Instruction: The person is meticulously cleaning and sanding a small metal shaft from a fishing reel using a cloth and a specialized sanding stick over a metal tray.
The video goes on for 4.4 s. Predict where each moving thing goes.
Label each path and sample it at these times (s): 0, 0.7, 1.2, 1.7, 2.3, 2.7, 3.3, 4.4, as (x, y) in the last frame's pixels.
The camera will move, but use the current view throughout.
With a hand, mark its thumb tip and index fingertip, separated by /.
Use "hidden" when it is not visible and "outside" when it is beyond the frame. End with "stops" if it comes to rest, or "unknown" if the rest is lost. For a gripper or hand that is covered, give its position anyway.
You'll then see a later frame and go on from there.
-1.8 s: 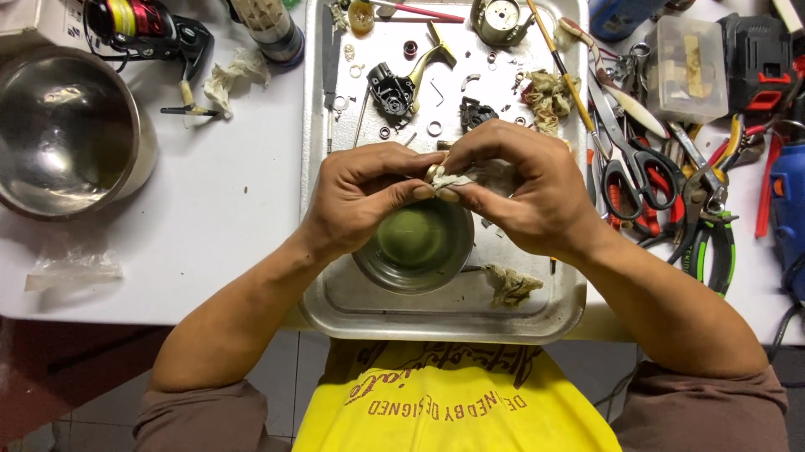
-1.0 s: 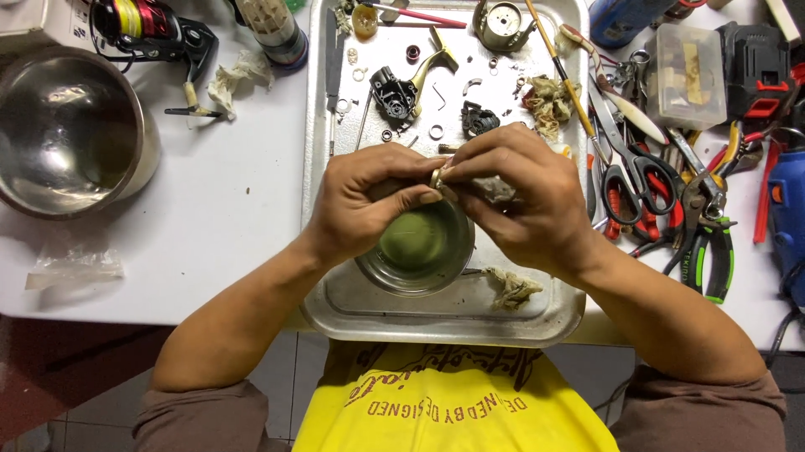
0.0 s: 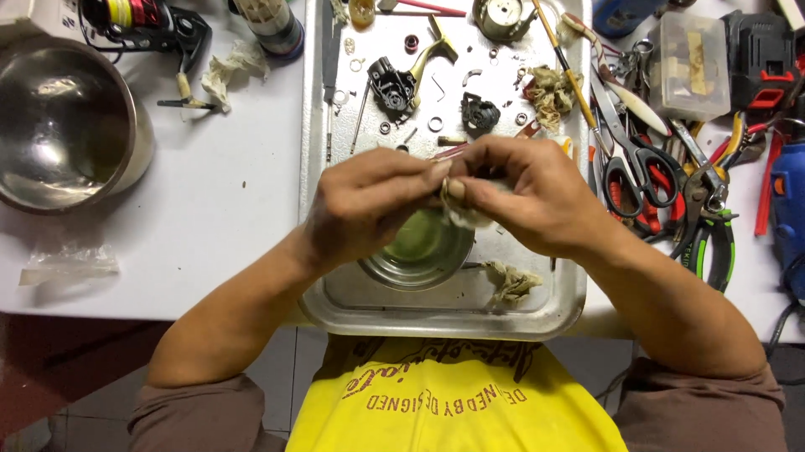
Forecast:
small gold metal reel arm: (445, 192) (421, 175) (424, 173) (426, 169) (434, 181) (443, 166) (439, 165) (442, 173)
crumpled stained white wiping cloth: (470, 208) (504, 167) (491, 173) (514, 162) (471, 190) (478, 180) (501, 167) (502, 177)
left hand: (441, 200)/(444, 175) (406, 172)/(434, 153) (412, 161)/(432, 157) (425, 179)/(432, 147) (440, 198)/(428, 157) (438, 206)/(424, 153) (432, 185)/(425, 171) (423, 192)/(427, 174)
right hand: (453, 192)/(447, 188) (506, 139)/(507, 127) (486, 152)/(489, 140) (485, 145)/(488, 129) (448, 186)/(447, 168) (468, 157)/(465, 169) (466, 166)/(470, 155) (469, 186)/(468, 166)

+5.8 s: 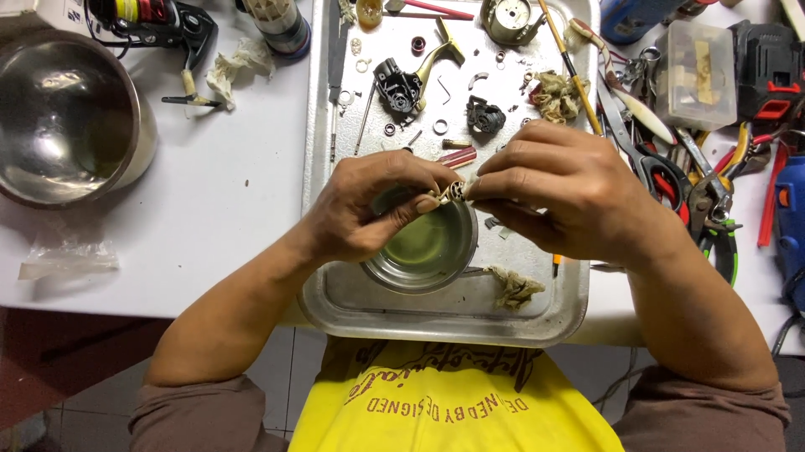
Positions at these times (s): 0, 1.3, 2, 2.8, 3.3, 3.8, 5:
small gold metal reel arm: (450, 193) (448, 194) (447, 218) (446, 212) (448, 204) (449, 193) (432, 175)
crumpled stained white wiping cloth: (475, 187) (484, 182) (464, 207) (458, 194) (477, 180) (516, 163) (473, 203)
left hand: (431, 202)/(448, 183) (426, 203)/(436, 189) (435, 218)/(449, 209) (424, 216)/(443, 198) (423, 209)/(439, 197) (428, 208)/(439, 193) (427, 184)/(430, 162)
right hand: (476, 206)/(470, 194) (482, 185)/(479, 167) (476, 212)/(458, 216) (468, 200)/(461, 193) (487, 179)/(485, 169) (513, 167)/(507, 144) (476, 190)/(467, 177)

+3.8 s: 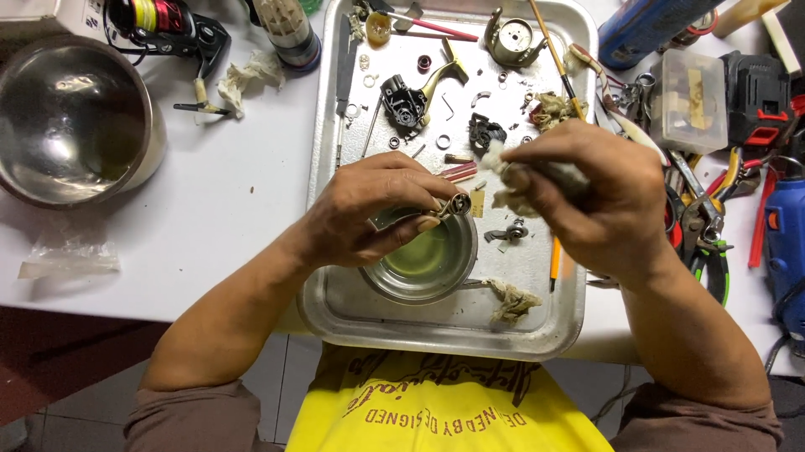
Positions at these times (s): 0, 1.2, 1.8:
small gold metal reel arm: (453, 206) (437, 188) (451, 204)
crumpled stained white wiping cloth: (518, 180) (475, 216) (470, 231)
left hand: (432, 219)/(443, 206) (432, 197)/(435, 176) (440, 213)/(452, 189)
right hand: (516, 183)/(511, 161) (479, 204)/(470, 191) (465, 226)/(470, 199)

